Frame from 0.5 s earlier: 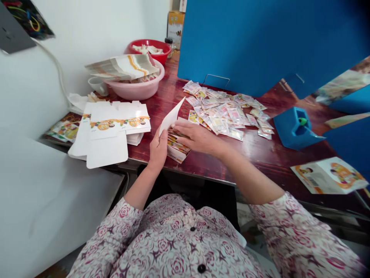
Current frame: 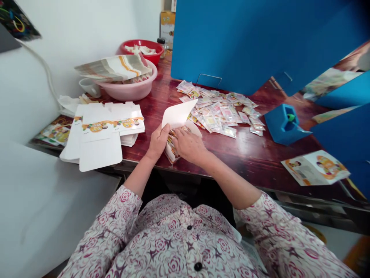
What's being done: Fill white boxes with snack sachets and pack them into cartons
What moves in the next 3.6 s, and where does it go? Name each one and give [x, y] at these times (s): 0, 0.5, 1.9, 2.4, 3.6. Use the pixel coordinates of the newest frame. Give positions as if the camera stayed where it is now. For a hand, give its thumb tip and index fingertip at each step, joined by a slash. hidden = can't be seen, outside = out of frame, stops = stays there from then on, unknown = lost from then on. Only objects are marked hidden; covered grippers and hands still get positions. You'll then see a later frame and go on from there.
white snack box filled with sachets: [178, 141] [176, 140] [188, 151] [189, 144] [188, 144]
left hand: [168, 124]/[172, 123] [166, 131]/[164, 124] [177, 164]/[186, 150] [175, 155]/[192, 148] [180, 156]/[186, 144]
right hand: [174, 137]/[173, 133] [172, 140]/[167, 135] [200, 157]/[193, 144] [204, 155]/[194, 148] [203, 153]/[200, 145]

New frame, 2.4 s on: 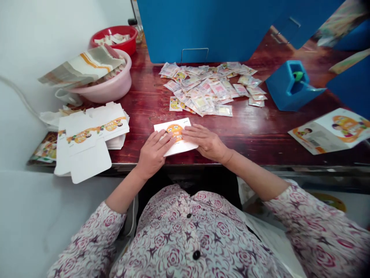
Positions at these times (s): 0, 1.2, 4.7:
white snack box filled with sachets: [176, 136] [175, 136] [182, 126]
left hand: [162, 151]/[177, 140] [167, 151]/[171, 136] [192, 136]/[194, 135]
right hand: [193, 144]/[179, 140] [191, 143]/[186, 135] unknown

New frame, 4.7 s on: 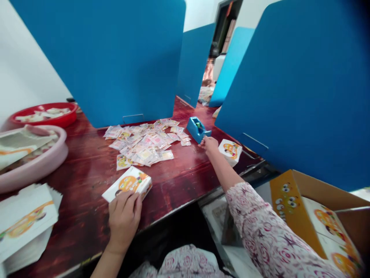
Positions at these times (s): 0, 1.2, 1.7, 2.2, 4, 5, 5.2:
white snack box filled with sachets: [128, 186] [117, 194] [135, 194] [220, 159] hidden [215, 172] [215, 172]
white folding box with orange print: [20, 224] [20, 224] [20, 224] [20, 224] outside [80, 213] [99, 198]
flat white box blank with orange print: hidden hidden hidden hidden hidden [72, 167] [82, 160]
left hand: [139, 194]/[140, 193] [134, 200]/[138, 189] [125, 195]/[122, 184] [164, 182]/[160, 169] [18, 241]/outside [90, 219]/[79, 196] [99, 208]/[93, 186]

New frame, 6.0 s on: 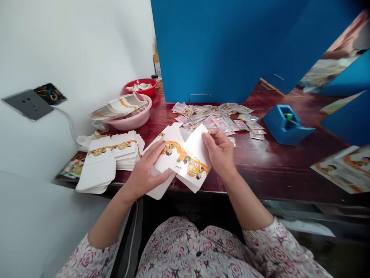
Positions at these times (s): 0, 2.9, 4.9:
white folding box with orange print: [180, 158] [204, 162] [206, 150]
left hand: [171, 172]/[168, 143] [205, 178]/[203, 169] [192, 160]/[175, 142]
right hand: [202, 135]/[204, 138] [222, 149]/[213, 140] [220, 164]/[212, 159]

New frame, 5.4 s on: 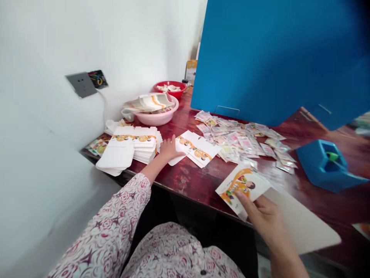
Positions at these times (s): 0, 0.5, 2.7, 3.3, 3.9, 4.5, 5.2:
white folding box with orange print: [254, 193] [259, 189] [173, 143] stops
flat white box blank with orange print: [194, 148] [192, 149] [119, 134] stops
stack of snack sachets: hidden hidden hidden [209, 179] [213, 190] [211, 185] [211, 185]
left hand: [185, 153]/[174, 134] [193, 166]/[190, 144] [158, 137]/[152, 126] [208, 181]/[212, 169] [207, 186]/[209, 188] [206, 186]/[210, 180] [205, 186]/[210, 176]
right hand: [238, 192]/[237, 193] [236, 195]/[234, 193] [220, 151]/[227, 144] [213, 178]/[207, 180] [226, 170]/[228, 173] [217, 170]/[218, 167] [241, 171]/[234, 165]

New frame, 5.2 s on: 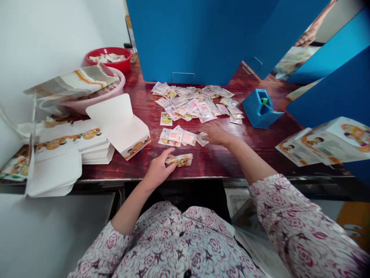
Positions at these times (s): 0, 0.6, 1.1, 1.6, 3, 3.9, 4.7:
left hand: [175, 163]/[177, 153] [176, 166]/[181, 166] [175, 162]/[176, 162] [177, 166]/[178, 152] [176, 167]/[178, 162] stops
right hand: [204, 136]/[198, 133] [172, 136]/[172, 141] [175, 138]/[175, 138] [189, 139]/[189, 136] [174, 146]/[178, 154] [173, 153]/[170, 160] [197, 136]/[190, 131]

